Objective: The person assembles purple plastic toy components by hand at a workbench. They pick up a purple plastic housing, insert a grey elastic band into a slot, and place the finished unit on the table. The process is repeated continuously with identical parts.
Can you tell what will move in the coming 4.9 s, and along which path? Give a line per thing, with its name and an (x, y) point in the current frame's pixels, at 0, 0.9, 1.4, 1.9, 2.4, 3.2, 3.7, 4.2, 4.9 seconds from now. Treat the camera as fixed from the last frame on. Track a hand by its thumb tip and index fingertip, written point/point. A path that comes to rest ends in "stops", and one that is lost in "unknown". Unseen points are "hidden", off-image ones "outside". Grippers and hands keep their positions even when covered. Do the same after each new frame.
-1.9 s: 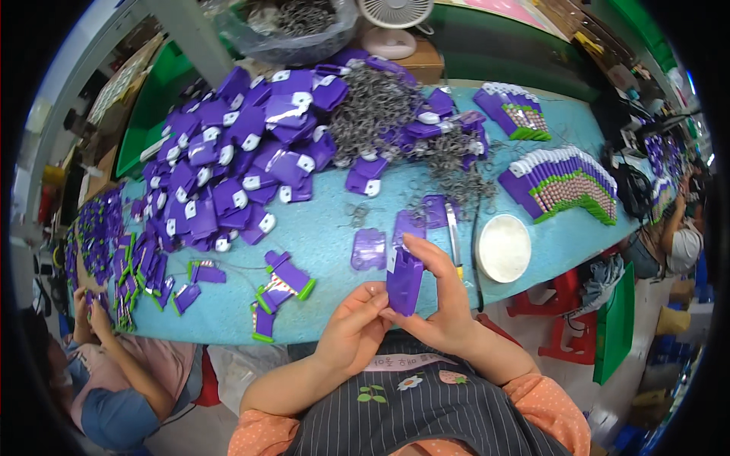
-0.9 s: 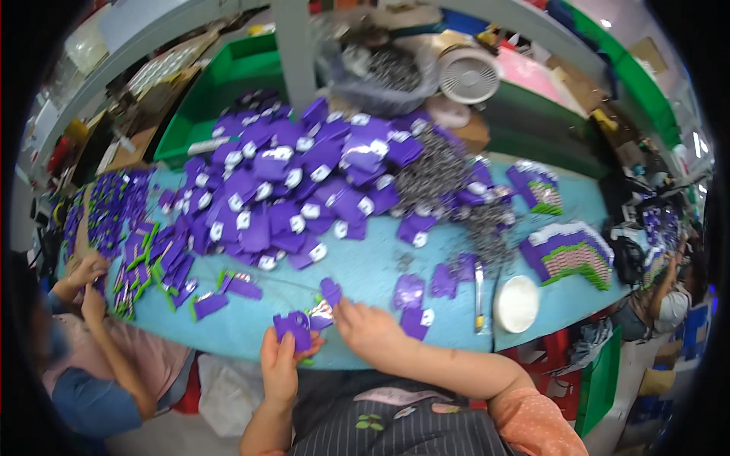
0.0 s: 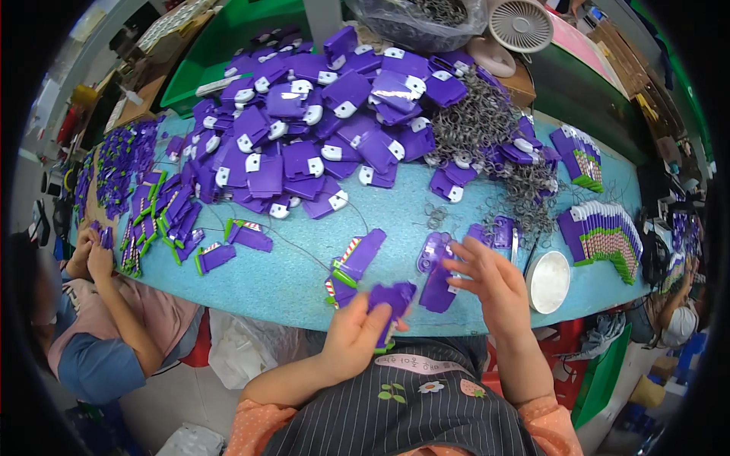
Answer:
purple housing cover with white tip: (438, 290) (438, 290) (438, 290) (438, 290) (438, 290) (438, 290) (438, 290) (438, 290) (447, 302)
purple housing base plate: (391, 301) (406, 318) (406, 317) (403, 314) (401, 307) (399, 314) (435, 319) (453, 323) (414, 332)
purple wing with green tip: (386, 329) (410, 349) (406, 331) (408, 350) (418, 338) (422, 345) (457, 349) (463, 350) (423, 368)
grey wire spring: hidden hidden hidden (472, 245) (416, 296) (521, 281) (561, 297) (472, 325) (426, 322)
left hand: (386, 310)/(395, 298) (404, 334)/(414, 310) (408, 331)/(413, 307) (408, 329)/(422, 311) (407, 326)/(408, 301) (400, 331)/(410, 307) (433, 334)/(444, 311) (447, 343)/(463, 318) (411, 352)/(422, 327)
right hand: (483, 256)/(467, 239) (437, 312)/(441, 307) (433, 309)/(440, 301) (452, 256)/(456, 243) (416, 314)/(408, 303) (521, 285)/(526, 280) (565, 306)/(566, 309) (481, 330)/(482, 326) (444, 311)/(465, 291)

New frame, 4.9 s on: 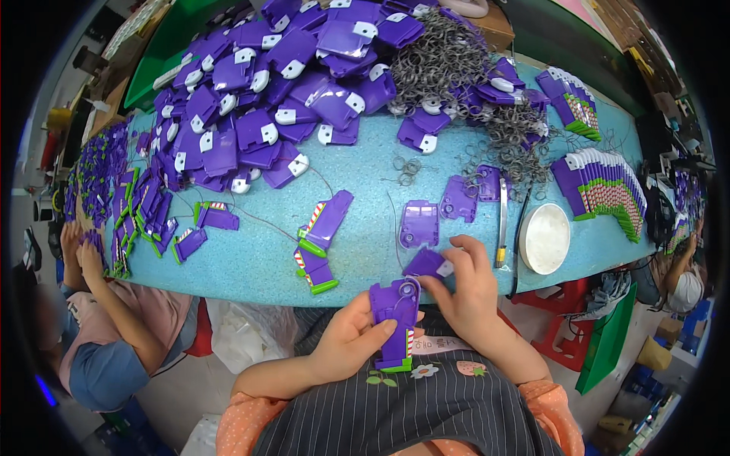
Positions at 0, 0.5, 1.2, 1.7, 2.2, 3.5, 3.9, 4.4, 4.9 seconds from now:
purple housing cover with white tip: (428, 266) (423, 317) (430, 318) (392, 281) (411, 291) (539, 117) stops
purple housing base plate: (395, 302) (408, 323) (414, 319) (385, 288) (405, 297) hidden hidden hidden hidden
purple wing with green tip: (395, 348) (411, 361) (428, 355) (438, 310) (438, 309) (535, 94) (535, 94) (535, 94) hidden
purple housing cover with white tip: (417, 136) (417, 136) (417, 136) (417, 136) (417, 136) (417, 136) (415, 128) (412, 263) (413, 263)
purple housing base plate: hidden hidden hidden hidden hidden hidden hidden (404, 261) (335, 274)
left hand: (393, 325)/(404, 295) (417, 347)/(431, 305) (421, 333)/(428, 311) (394, 291)/(397, 270) (411, 299)/(413, 283) (348, 205)/(347, 172) (414, 155)/(407, 140) (382, 309)/(390, 274) (327, 286)/(329, 263)
right hand: (428, 276)/(449, 252) (435, 314)/(430, 294) (446, 314)/(453, 306) (437, 331)/(444, 315) (426, 317)/(430, 314) (509, 159)/(518, 158) (501, 255)/(513, 228) (412, 298)/(405, 227) (412, 289)/(416, 232)

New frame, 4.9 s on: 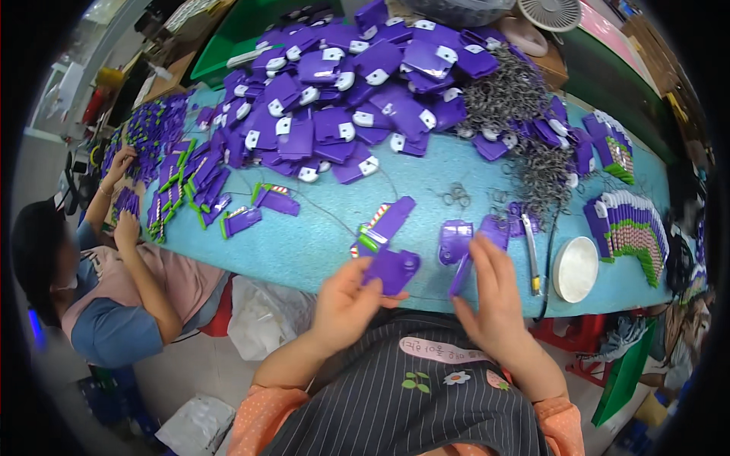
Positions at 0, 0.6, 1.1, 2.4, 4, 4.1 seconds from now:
purple housing cover with white tip: (461, 275) (442, 265) stops
purple housing base plate: (391, 271) (366, 266) (426, 292) (435, 296) stops
purple wing with green tip: (386, 225) (423, 250) (415, 329) (428, 317) (436, 326) (435, 330)
left hand: (382, 281)/(387, 260) (359, 267)/(378, 251) (425, 294)/(436, 281) (432, 312)/(437, 287) (436, 309)/(448, 287) (437, 313)/(452, 293)
right hand: (458, 298)/(475, 244) (442, 288)/(435, 265) (501, 251)/(488, 225) (463, 287)/(473, 283) (467, 299)/(462, 288) (475, 296)/(470, 287)

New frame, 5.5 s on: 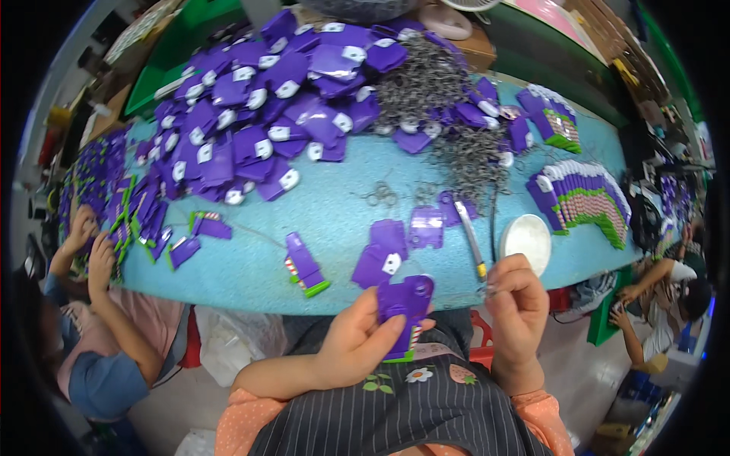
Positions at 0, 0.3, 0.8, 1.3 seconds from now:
purple housing base plate: (405, 299) (399, 301) (399, 320) (371, 303)
purple wing with green tip: (401, 340) (395, 339) (386, 360) (385, 335)
grey wire spring: (488, 290) (418, 300) (417, 311) (384, 290)
left hand: (399, 321)/(414, 289) (394, 325)/(409, 291) (391, 337)/(410, 311) (374, 323)/(374, 291)
right hand: (493, 295)/(495, 293) (431, 309)/(432, 300) (429, 304)/(424, 298) (386, 306)/(379, 293)

